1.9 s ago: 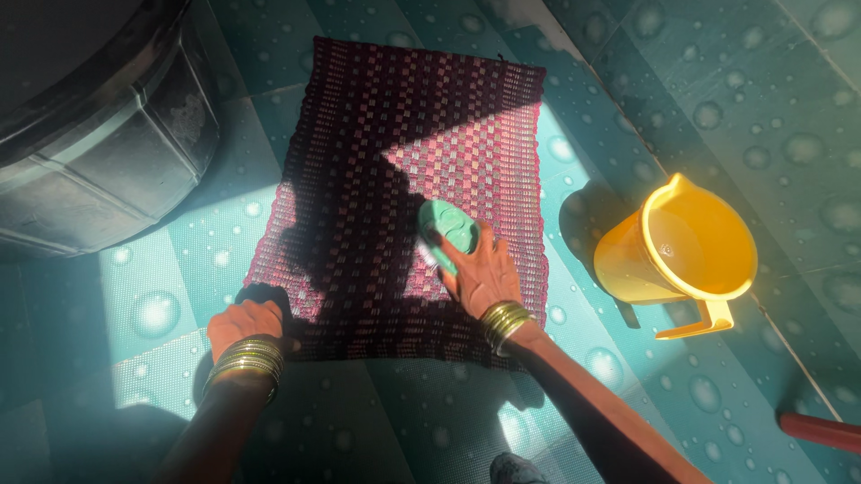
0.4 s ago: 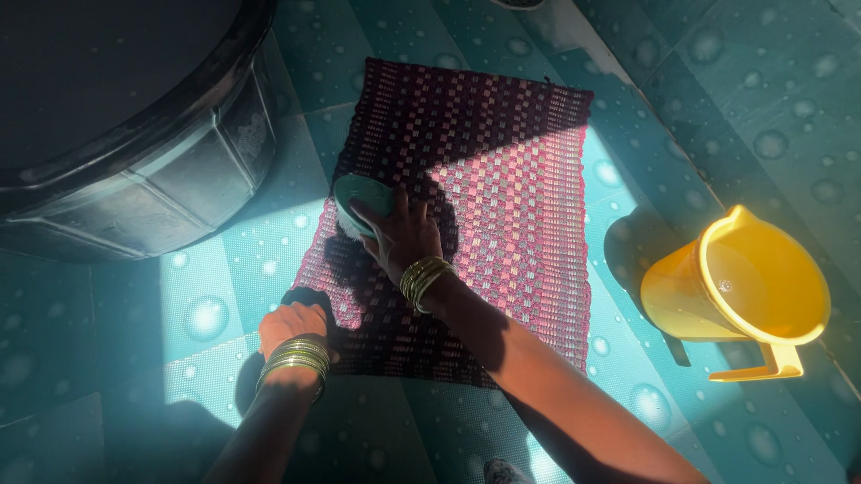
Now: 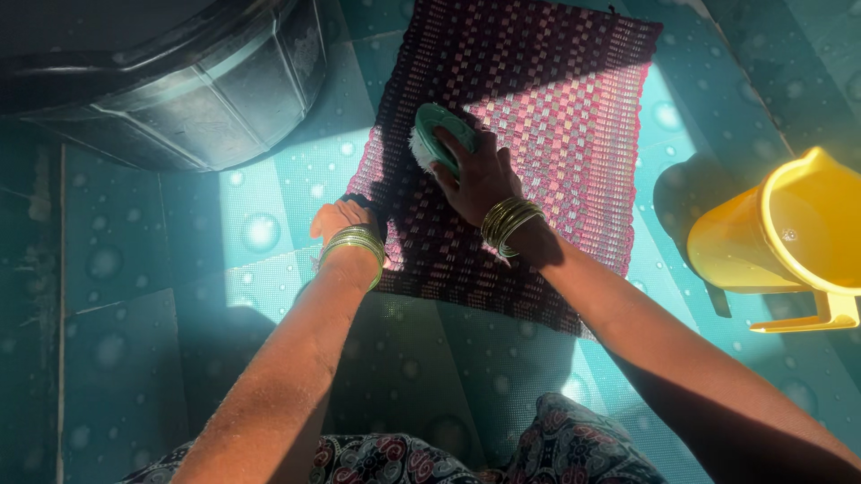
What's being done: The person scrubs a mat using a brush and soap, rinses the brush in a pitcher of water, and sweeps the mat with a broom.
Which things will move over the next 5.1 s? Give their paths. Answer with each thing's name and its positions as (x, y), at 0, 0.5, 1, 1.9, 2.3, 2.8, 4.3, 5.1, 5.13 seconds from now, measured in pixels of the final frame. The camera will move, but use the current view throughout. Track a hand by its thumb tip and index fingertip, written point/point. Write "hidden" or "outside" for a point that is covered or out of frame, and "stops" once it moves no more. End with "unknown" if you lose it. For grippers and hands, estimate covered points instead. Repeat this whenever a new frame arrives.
green oval scrub brush: (443, 138) (427, 111) (457, 100) (491, 128) (531, 121) (473, 93) (425, 234) (660, 154) (709, 153)
left hand: (364, 266)/(349, 228) (395, 267)/(352, 222) (394, 267)/(355, 218) (394, 271)/(350, 227) (393, 268)/(352, 223) (383, 274)/(344, 220) (380, 279)/(328, 214) stops
right hand: (437, 178)/(438, 135) (430, 153)/(411, 111) (450, 141)/(443, 96) (490, 169)/(473, 127) (527, 165)/(518, 122) (466, 134)/(459, 89) (424, 285)/(410, 239) (662, 188)/(671, 146) (706, 186)/(732, 155)

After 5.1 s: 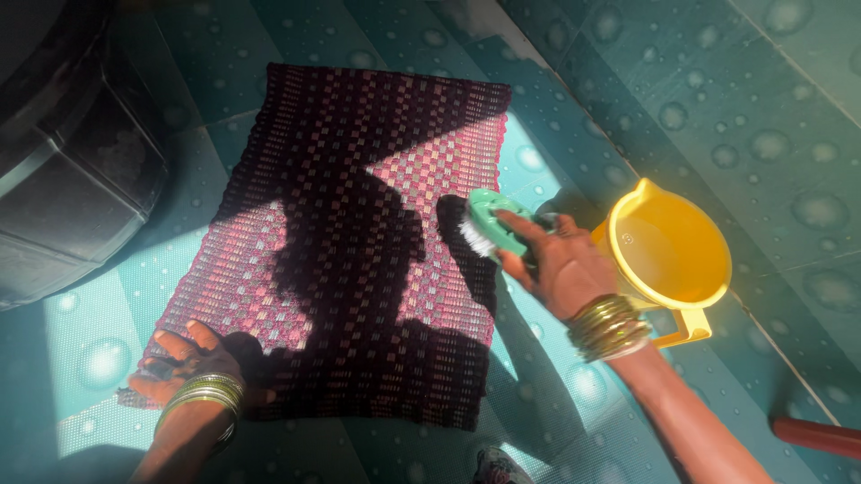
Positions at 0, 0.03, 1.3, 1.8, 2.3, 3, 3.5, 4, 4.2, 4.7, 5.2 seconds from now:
green oval scrub brush: (498, 223) (535, 217) (621, 266) (672, 260) (590, 213) (395, 256) (381, 223) (424, 256) (392, 372) (479, 246) (465, 265)
left hand: (268, 382)/(201, 330) (266, 381)/(200, 330) (559, 282)/(613, 242) (558, 274)/(598, 231) (358, 384)/(275, 314) (333, 398)/(244, 321) (332, 414)/(249, 328) (326, 413)/(240, 329) (328, 409)/(240, 323) (381, 428)/(403, 387) (345, 346)/(328, 300)
right hand: (505, 254)/(506, 214) (538, 248)/(553, 215) (597, 275)/(600, 235) (663, 276)/(665, 242) (585, 241)/(600, 197) (408, 297)/(381, 257) (381, 263)/(362, 215) (428, 300)/(419, 277) (419, 388)/(390, 363) (475, 263)/(491, 225) (466, 297)/(479, 253)

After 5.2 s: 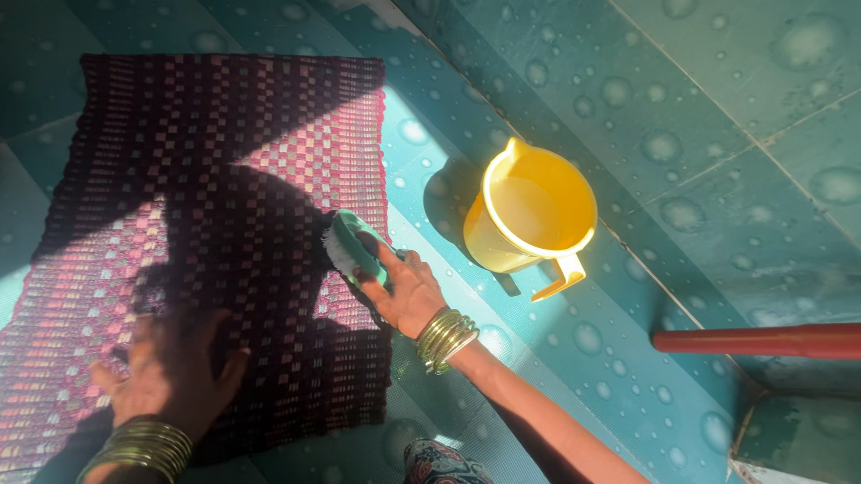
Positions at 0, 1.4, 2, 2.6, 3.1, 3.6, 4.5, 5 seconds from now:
green oval scrub brush: (357, 251) (273, 339) (263, 301) (318, 172) (349, 171) (336, 179) (319, 214) (254, 303)
maroon and pink woven mat: (215, 242) (193, 243) (170, 253) stops
left hand: (242, 361)/(213, 317) (295, 404)/(179, 315) (277, 380)/(181, 291) (273, 379)/(194, 281) (270, 378)/(191, 279) (264, 383)/(189, 279) (265, 381)/(180, 278) (229, 392)/(147, 299)
right hand: (363, 284)/(370, 236) (285, 344)/(316, 278) (292, 337)/(240, 308) (312, 204)/(304, 175) (340, 202)/(337, 175) (329, 205)/(321, 178) (325, 257)/(315, 231) (260, 353)/(240, 316)

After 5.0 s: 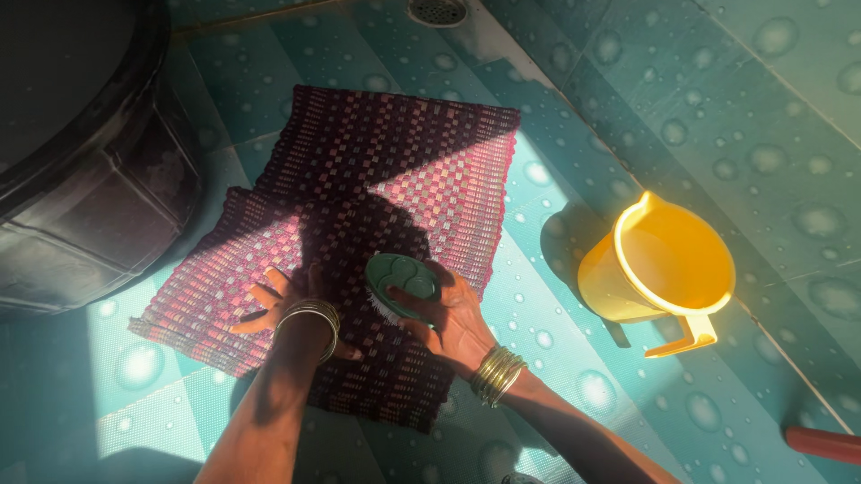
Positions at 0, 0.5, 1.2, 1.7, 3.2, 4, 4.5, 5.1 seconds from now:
green oval scrub brush: (402, 285) (417, 204) (374, 315) (416, 331) (462, 270) (522, 164) (730, 259) (745, 264)
left hand: (362, 357)/(313, 266) (355, 370)/(301, 265) (281, 334)/(294, 262) (349, 358)/(293, 265) (391, 395)/(317, 301) (392, 404)/(316, 308) (523, 293)/(532, 225) (606, 280)/(630, 234)
right hand: (400, 328)/(390, 293) (419, 234)/(409, 205) (380, 341)/(384, 305) (413, 380)/(416, 345) (431, 324)/(408, 301) (501, 182)/(514, 149) (655, 251)/(685, 230) (631, 256)/(639, 244)

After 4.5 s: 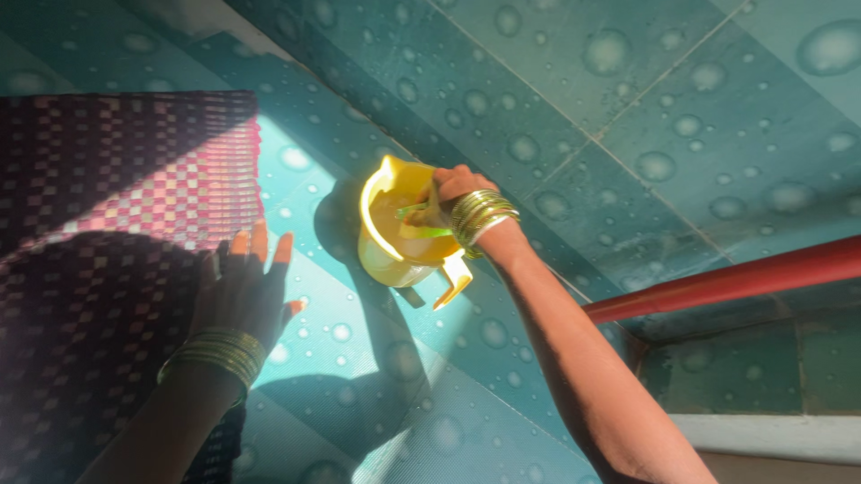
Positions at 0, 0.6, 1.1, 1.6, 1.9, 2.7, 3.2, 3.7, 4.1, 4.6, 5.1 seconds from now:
green oval scrub brush: (425, 222) (431, 224) (422, 212) (391, 163) outside outside outside outside outside outside outside
maroon and pink woven mat: (108, 276) (108, 276) (108, 276) (108, 276) (108, 276) (90, 300) (157, 309) (143, 322) stops
left hand: (298, 305)/(282, 235) (374, 263)/(379, 214) (277, 350)/(273, 274) outside outside outside outside (101, 448)/outside (111, 444)/outside (113, 447)/outside (116, 446)/outside
right hand: (407, 222)/(429, 194) (390, 232)/(401, 217) (412, 230)/(415, 207) (404, 194)/(401, 135) (162, 292)/(142, 222) (212, 459)/(201, 452) (336, 415)/(328, 425) (241, 315)/(233, 247) (226, 354)/(219, 288) (51, 410)/outside (65, 347)/outside

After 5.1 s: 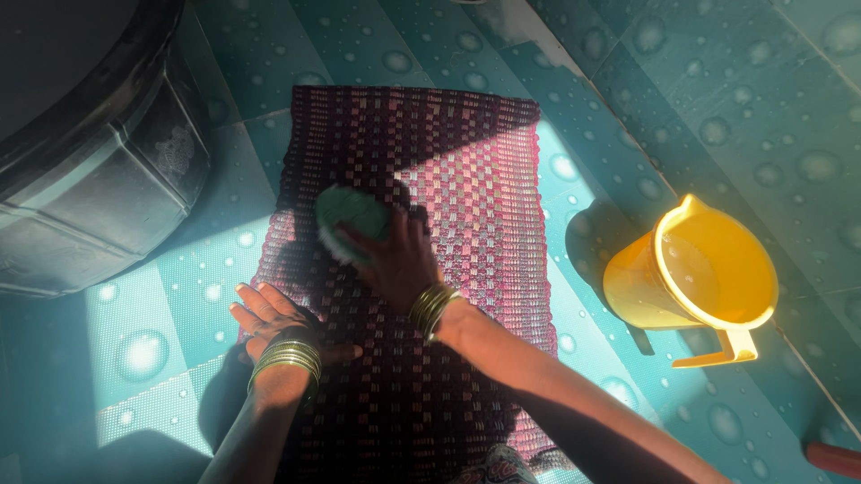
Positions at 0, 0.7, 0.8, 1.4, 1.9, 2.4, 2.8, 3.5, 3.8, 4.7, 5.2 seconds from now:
green oval scrub brush: (355, 223) (311, 235) (386, 173) (518, 181) (517, 212) (517, 253) (499, 280) (464, 225) (404, 285) (441, 217) (551, 281)
left hand: (354, 352)/(258, 285) (355, 354)/(260, 287) (356, 357)/(263, 291) (352, 352)/(258, 286) (349, 352)/(255, 284) (346, 349)/(257, 285) (341, 344)/(260, 281) (349, 356)/(258, 283) (356, 357)/(265, 290) (362, 365)/(260, 297) (296, 305)/(238, 309)
right hand: (359, 264)/(333, 234) (325, 272)/(295, 238) (383, 206)/(367, 165) (496, 221)/(486, 181) (483, 265)/(475, 221) (462, 308)/(449, 271) (447, 331)/(434, 290) (438, 257)/(420, 220) (381, 286)/(372, 241) (445, 226)/(440, 181) (531, 282)/(566, 249)

